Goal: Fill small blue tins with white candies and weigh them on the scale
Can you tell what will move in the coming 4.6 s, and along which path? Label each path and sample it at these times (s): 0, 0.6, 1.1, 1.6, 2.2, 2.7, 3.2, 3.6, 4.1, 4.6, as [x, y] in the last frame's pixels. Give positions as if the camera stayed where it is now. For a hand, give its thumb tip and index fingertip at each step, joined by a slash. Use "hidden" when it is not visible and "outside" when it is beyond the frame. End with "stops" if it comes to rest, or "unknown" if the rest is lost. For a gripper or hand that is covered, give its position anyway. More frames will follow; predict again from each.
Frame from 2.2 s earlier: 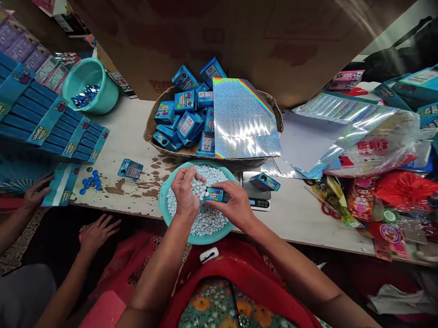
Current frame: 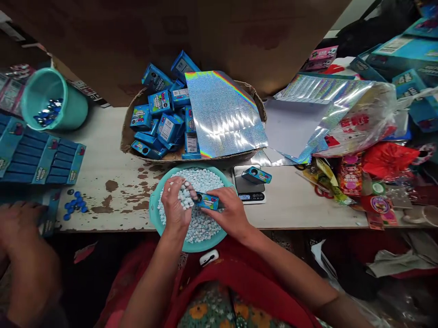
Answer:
small blue candy tin: [208, 201] [201, 204] [202, 202] [248, 208] [314, 210] [307, 209] [309, 209] [310, 205] [314, 209] [312, 209]
handful of white candies: [185, 196] [180, 200] [188, 195] [200, 190] hidden hidden [230, 179] hidden hidden hidden
left hand: [181, 179]/[181, 182] [168, 176]/[175, 189] [180, 174]/[183, 188] [201, 169]/[202, 181] [264, 145]/[261, 159] [262, 145]/[258, 159] [228, 167]/[231, 172] [250, 184]/[249, 183] [258, 170]/[264, 168] [250, 169]/[249, 165]
right hand: [203, 209]/[207, 195] [194, 211]/[197, 196] [196, 212]/[199, 196] [245, 217]/[250, 201] [315, 212]/[318, 205] [308, 209]/[310, 202] [310, 210]/[312, 203] [311, 207]/[312, 199] [314, 209]/[315, 203] [312, 210]/[315, 204]

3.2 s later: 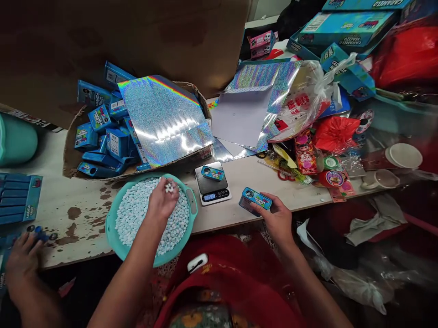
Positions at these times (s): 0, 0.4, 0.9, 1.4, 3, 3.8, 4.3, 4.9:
small blue candy tin: [212, 173] [212, 173] [212, 173] [212, 173] [64, 215] [33, 228] hidden hidden
small blue candy tin: [255, 201] [254, 197] [260, 200] [260, 201] [213, 197] [165, 212] [149, 214] [147, 213]
handful of white candies: [170, 188] hidden hidden hidden hidden hidden [102, 224] [94, 226]
left hand: [166, 176]/[169, 181] [191, 189]/[190, 188] [205, 171]/[211, 168] [192, 173]/[193, 169] [77, 208]/[60, 205] [117, 203]/[124, 209] [81, 205]/[98, 215] [68, 202]/[87, 216]
right hand: [253, 203]/[260, 193] [253, 200]/[259, 190] [258, 201]/[265, 193] [257, 202]/[265, 194] [201, 206]/[209, 192] [151, 224]/[153, 208] [133, 228]/[135, 212] [133, 225]/[135, 210]

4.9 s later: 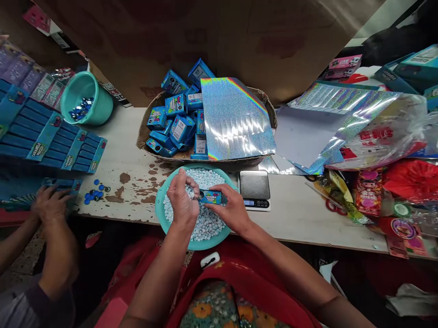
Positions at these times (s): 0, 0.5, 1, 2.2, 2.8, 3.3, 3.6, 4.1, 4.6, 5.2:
small blue candy tin: [210, 197] [266, 187] [261, 179] stops
small blue candy tin: [157, 147] [157, 147] [160, 142] [222, 208] [208, 202] [209, 202] [211, 200] [237, 205] [216, 203] [213, 204]
handful of white candies: [192, 193] hidden hidden [196, 201] [190, 198] [195, 198] [193, 197] [191, 197] [188, 197] [194, 193]
left hand: [180, 167]/[185, 183] [177, 159]/[175, 155] [165, 145]/[155, 147] [192, 184]/[195, 191] [184, 180]/[185, 186] [185, 178]/[189, 186] [183, 177]/[191, 183] [219, 188]/[215, 185] [185, 183]/[190, 185] [184, 172]/[186, 182]
right hand: [206, 203]/[210, 191] [265, 190]/[273, 181] [268, 187]/[290, 173] [217, 216]/[221, 204] [201, 211]/[205, 198] [204, 208]/[206, 195] [210, 205]/[209, 196] [234, 209]/[238, 197] [215, 209]/[215, 199] [209, 207]/[209, 198]

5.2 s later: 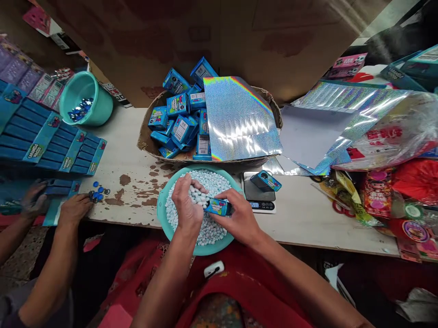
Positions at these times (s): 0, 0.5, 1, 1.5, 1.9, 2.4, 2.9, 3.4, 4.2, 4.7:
small blue candy tin: [266, 181] [266, 181] [266, 181] [266, 181] [266, 181] [266, 181] [266, 181] [266, 181] [266, 195] [228, 201]
small blue candy tin: [218, 207] [216, 208] [210, 204] [264, 217] [317, 222] [318, 226] [320, 224] [318, 222] [305, 215] [305, 215]
handful of white candies: [198, 196] [199, 197] [199, 196] [206, 191] hidden hidden hidden hidden hidden hidden
left hand: [188, 174]/[191, 185] [188, 174]/[191, 186] [190, 171]/[198, 188] [202, 170]/[206, 181] [274, 148]/[267, 161] [272, 151]/[272, 163] [245, 160]/[240, 172] [240, 186]/[237, 185] [272, 202]/[266, 185] [193, 182]/[208, 184]
right hand: [214, 211]/[215, 201] [212, 210]/[214, 199] [210, 208]/[214, 196] [273, 224]/[279, 210] [324, 224]/[331, 218] [327, 229]/[332, 223] [329, 226]/[334, 221] [326, 225]/[333, 219] [310, 222]/[343, 211] [230, 211]/[235, 198]

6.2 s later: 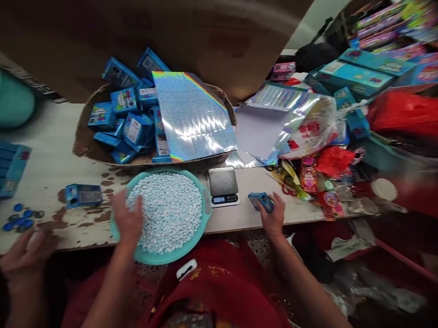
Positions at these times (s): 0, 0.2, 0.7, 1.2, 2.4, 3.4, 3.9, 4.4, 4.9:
small blue candy tin: [261, 202] [261, 204] [195, 209] [180, 210] [220, 190] [228, 180] stops
small blue candy tin: [137, 130] [137, 130] [137, 130] [137, 130] [137, 130] [157, 189] [189, 248] [197, 212] [171, 218]
handful of white candies: hidden hidden [143, 213] [138, 215] hidden hidden hidden hidden [134, 224]
left hand: [141, 200]/[129, 188] [175, 195]/[169, 192] [138, 195]/[143, 201] [120, 190]/[134, 204] [143, 179]/[139, 174] [146, 183]/[142, 177] [156, 203]/[149, 195] [159, 192]/[158, 198] [120, 203]/[129, 211]
right hand: [259, 204]/[267, 197] [260, 204]/[270, 202] [185, 220]/[189, 205] [168, 221]/[172, 207] [215, 194]/[222, 183] [193, 207]/[206, 180] [190, 270]/[192, 239] [191, 224]/[196, 210] [160, 232]/[165, 217]

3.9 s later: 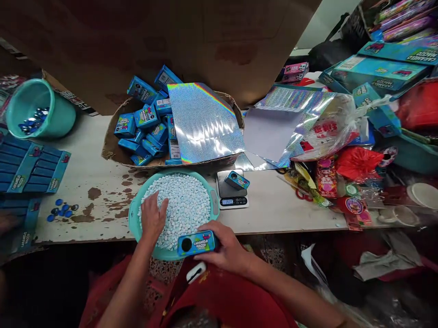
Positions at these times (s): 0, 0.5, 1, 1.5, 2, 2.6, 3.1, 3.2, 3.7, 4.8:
small blue candy tin: [196, 242] [204, 211] [178, 216] [184, 210] [185, 208] [188, 205] [201, 204] [200, 203] [180, 208] [182, 204]
handful of white candies: hidden hidden [149, 215] [154, 213] [160, 210] hidden hidden hidden [150, 204] [163, 202]
left hand: [168, 200]/[163, 193] [171, 191]/[170, 196] [138, 196]/[145, 204] [140, 191]/[150, 200] [145, 187]/[156, 195] [152, 183]/[162, 197] [191, 191]/[188, 191] [185, 191]/[183, 194] [145, 187]/[148, 191] [154, 177]/[160, 187]
right hand: [196, 260]/[198, 233] [198, 220]/[203, 207] [171, 226]/[175, 212] [173, 221]/[177, 206] [176, 217]/[180, 203] [182, 214]/[185, 200] [197, 210]/[204, 197] [196, 211]/[203, 198] [173, 217]/[177, 204] [177, 212]/[180, 200]

